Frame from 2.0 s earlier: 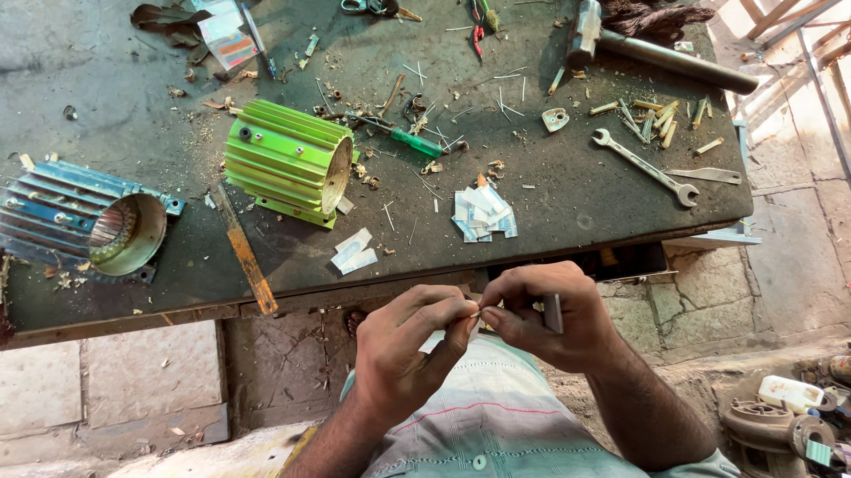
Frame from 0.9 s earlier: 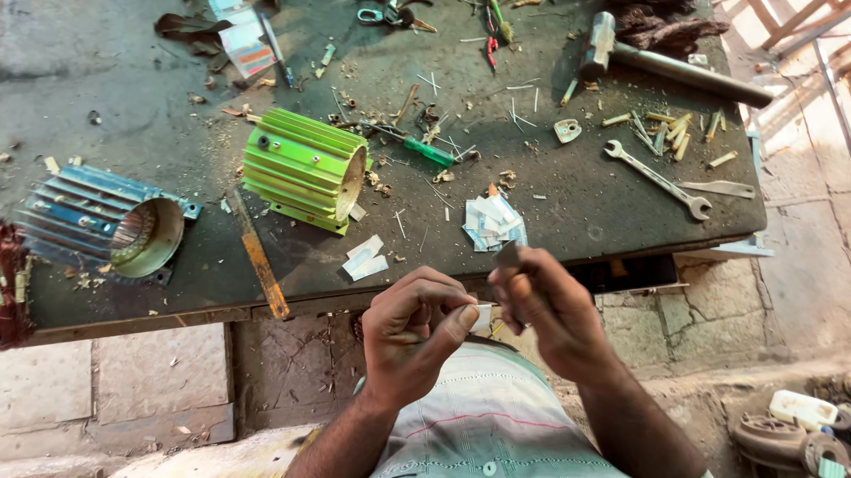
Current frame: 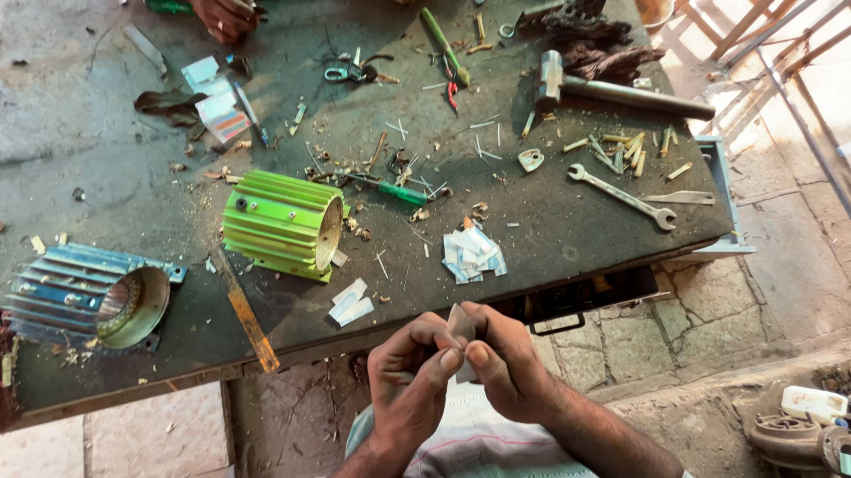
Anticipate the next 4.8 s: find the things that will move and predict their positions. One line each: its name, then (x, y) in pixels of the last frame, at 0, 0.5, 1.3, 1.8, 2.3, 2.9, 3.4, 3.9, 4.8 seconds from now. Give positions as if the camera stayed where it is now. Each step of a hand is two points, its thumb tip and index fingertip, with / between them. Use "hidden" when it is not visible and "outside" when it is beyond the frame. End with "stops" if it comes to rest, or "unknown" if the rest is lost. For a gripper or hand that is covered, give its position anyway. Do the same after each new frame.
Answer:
flat steel blade strip: (460, 332) (507, 313) (494, 314) (453, 309) (461, 358) (541, 336) (550, 318) (520, 314) (509, 291)
white insulation paper piece: (464, 364) (451, 337) (454, 314) (440, 315) (443, 348) (409, 382) (470, 334) (471, 301) (465, 246)
left hand: (453, 356)/(451, 352) (441, 334)/(447, 325) (467, 346)/(464, 341) (448, 331)/(445, 339) (460, 372)/(452, 380) (425, 397)/(422, 395) (479, 355)/(472, 357) (468, 324)/(461, 327) (348, 307)/(331, 296)
right hand: (474, 350)/(466, 352) (475, 334)/(479, 325) (476, 329)/(481, 330) (469, 336)/(455, 286) (469, 362)/(437, 340) (550, 349)/(510, 298) (545, 278)/(536, 223) (490, 320)/(485, 311) (484, 276)/(479, 261)

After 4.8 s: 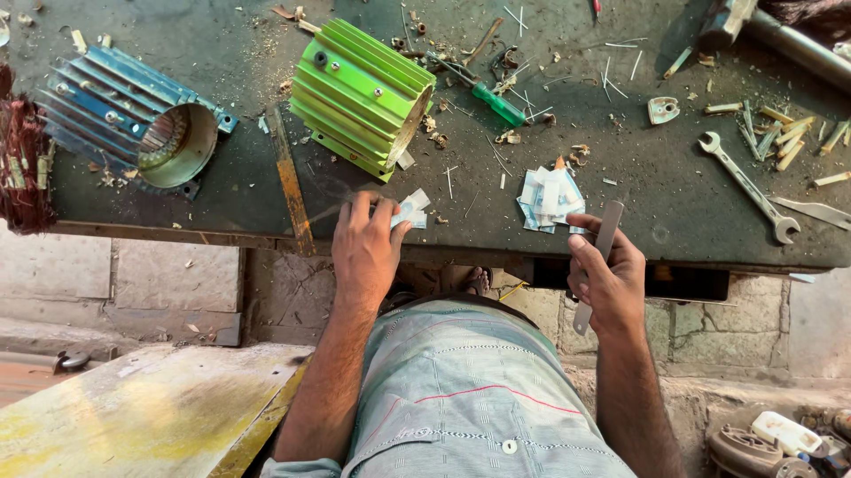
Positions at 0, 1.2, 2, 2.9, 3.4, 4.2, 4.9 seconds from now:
flat steel blade strip: (597, 266) (590, 271) (603, 281) (560, 295) (553, 308) (561, 326) (622, 249)
blue-printed insulation paper piece: (407, 212) (458, 249) (537, 241) (542, 274) (522, 271) (513, 313) (553, 284)
left hand: (409, 227)/(395, 211) (472, 260)/(451, 257) (544, 261)/(541, 246) (537, 298)/(541, 293) (525, 297)/(530, 291) (526, 301)/(531, 299) (541, 284)/(548, 264)
right hand: (575, 240)/(572, 221) (568, 259)/(581, 217) (603, 291)/(596, 248) (567, 315)/(560, 272) (571, 344)/(534, 259) (554, 367)/(542, 275) (598, 275)/(566, 263)

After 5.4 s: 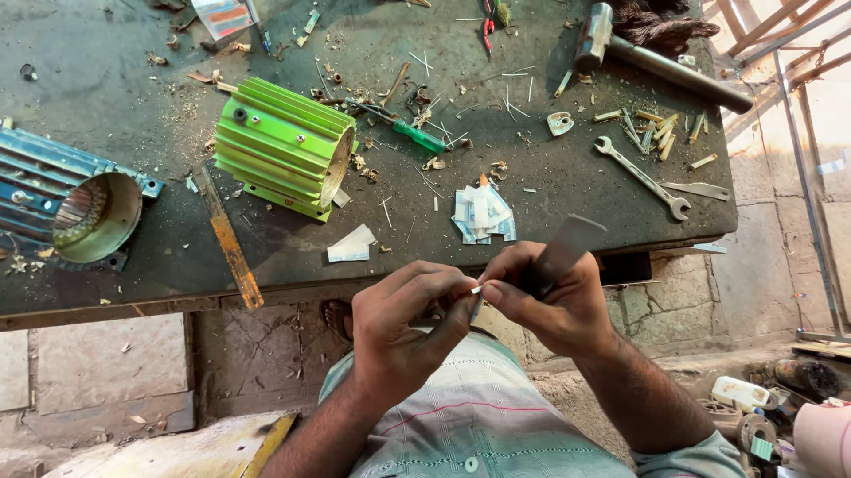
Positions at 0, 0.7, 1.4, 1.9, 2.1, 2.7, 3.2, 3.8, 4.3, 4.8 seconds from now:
flat steel blade strip: (558, 259) (575, 270) (490, 251) (457, 295) (466, 295) (531, 245) (485, 302) (515, 278) (477, 291) (480, 348)
blue-printed insulation paper piece: (475, 300) (479, 326) (474, 301) (458, 326) (465, 327) (447, 283) (432, 305) (454, 266) (464, 280) (455, 304)
left hand: (470, 297)/(466, 284) (470, 306)/(470, 301) (462, 291)/(459, 283) (452, 315)/(455, 303) (458, 316)/(463, 306) (432, 279)/(441, 267) (446, 312)/(450, 264) (466, 294)/(465, 298) (469, 305)/(465, 315) (472, 329)/(463, 336)
right hand: (491, 291)/(489, 286) (496, 307)/(496, 308) (489, 276)/(476, 279) (476, 308)/(465, 305) (486, 314)/(470, 309) (506, 281)/(501, 275) (464, 324)/(474, 312) (488, 288)/(477, 279) (477, 314)/(469, 259) (489, 312)/(435, 303)

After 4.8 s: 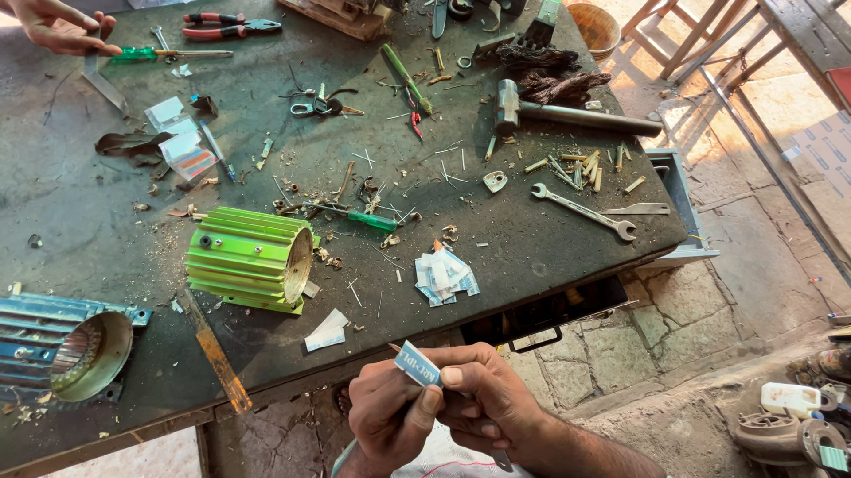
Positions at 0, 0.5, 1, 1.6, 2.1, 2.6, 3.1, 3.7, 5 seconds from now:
flat steel blade strip: (449, 402) (441, 335) (457, 331) (433, 355) (436, 362) (437, 363) (447, 373) (466, 282) (516, 298)
blue-printed insulation paper piece: (418, 365) (426, 345) (393, 322) (406, 343) (404, 345) (405, 345) (401, 355) (406, 345) (470, 387)
left hand: (433, 386)/(430, 394) (426, 360)/(426, 356) (398, 327)/(411, 326) (416, 368)/(417, 361) (412, 368)/(418, 362) (410, 366)/(416, 361) (407, 367)/(415, 358) (402, 345)/(407, 328) (459, 368)/(457, 365)
right hand: (448, 366)/(404, 367) (449, 361)/(440, 314) (464, 339)/(451, 297) (454, 373)/(423, 335) (461, 382)/(410, 329) (459, 378)/(411, 329) (463, 411)/(402, 341) (464, 303)/(440, 296) (481, 363)/(480, 365)

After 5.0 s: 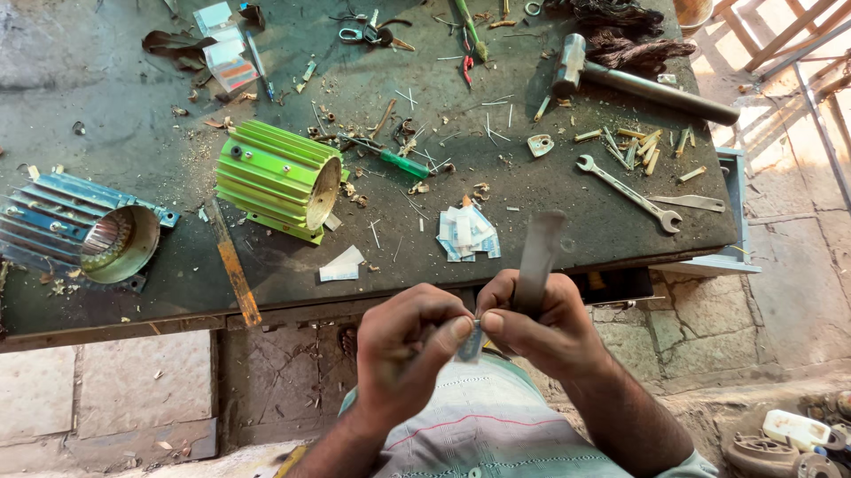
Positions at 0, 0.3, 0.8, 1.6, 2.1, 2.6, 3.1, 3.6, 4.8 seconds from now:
flat steel blade strip: (537, 263) (585, 273) (583, 299) (522, 287) (527, 320) (413, 287) (342, 334) (410, 282) (540, 287)
blue-printed insulation paper piece: (472, 341) (504, 331) (544, 337) (509, 327) (384, 303) (376, 307) (318, 332) (376, 288) (469, 316)
left hand: (464, 321)/(462, 318) (506, 333)/(504, 323) (548, 330)/(545, 325) (514, 315)/(517, 314) (379, 288)/(383, 293) (363, 303)/(365, 285) (328, 333)/(335, 272) (366, 312)/(368, 314) (490, 323)/(477, 341)
right hand: (487, 321)/(485, 323) (525, 315)/(525, 320) (592, 315)/(579, 305) (538, 305)/(523, 311) (505, 331)/(488, 335) (377, 309)/(386, 303) (336, 347)/(342, 328) (383, 303)/(383, 298) (545, 287)/(508, 262)

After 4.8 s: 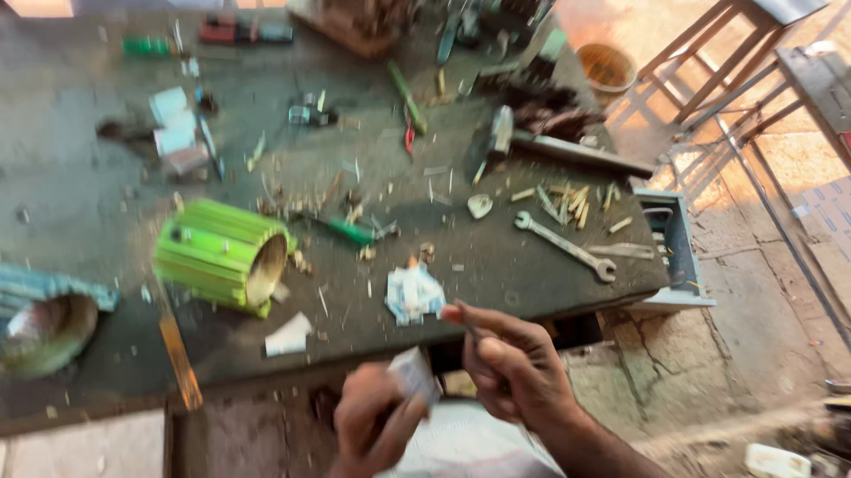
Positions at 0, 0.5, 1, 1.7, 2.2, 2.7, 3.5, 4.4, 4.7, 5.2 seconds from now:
flat steel blade strip: (479, 343) (430, 291) (329, 276) (368, 295) (370, 304) (367, 310) (413, 301) (402, 304) (400, 306) (353, 306)
blue-printed insulation paper piece: (415, 376) (388, 275) hidden hidden hidden hidden hidden hidden hidden hidden
white insulation paper piece: hidden (256, 326) (276, 320) (261, 314) (334, 329) (334, 336) (323, 311) (306, 308) (288, 306) (304, 314)
left hand: (430, 388)/(421, 407) (313, 335)/(302, 335) (279, 332)/(262, 320) (263, 321)/(257, 312) (347, 355)/(332, 343) (356, 343)/(338, 312) (324, 312)/(343, 305) (318, 312)/(330, 306) (304, 307)/(317, 302) (327, 322)/(331, 311)
right hand: (481, 344)/(447, 318) (407, 279)/(411, 254) (307, 271)/(302, 248) (348, 290)/(338, 259) (354, 325)/(353, 290) (357, 327)/(353, 288) (404, 298)/(394, 269) (400, 310)/(392, 268) (397, 308)/(389, 273) (366, 327)/(343, 285)

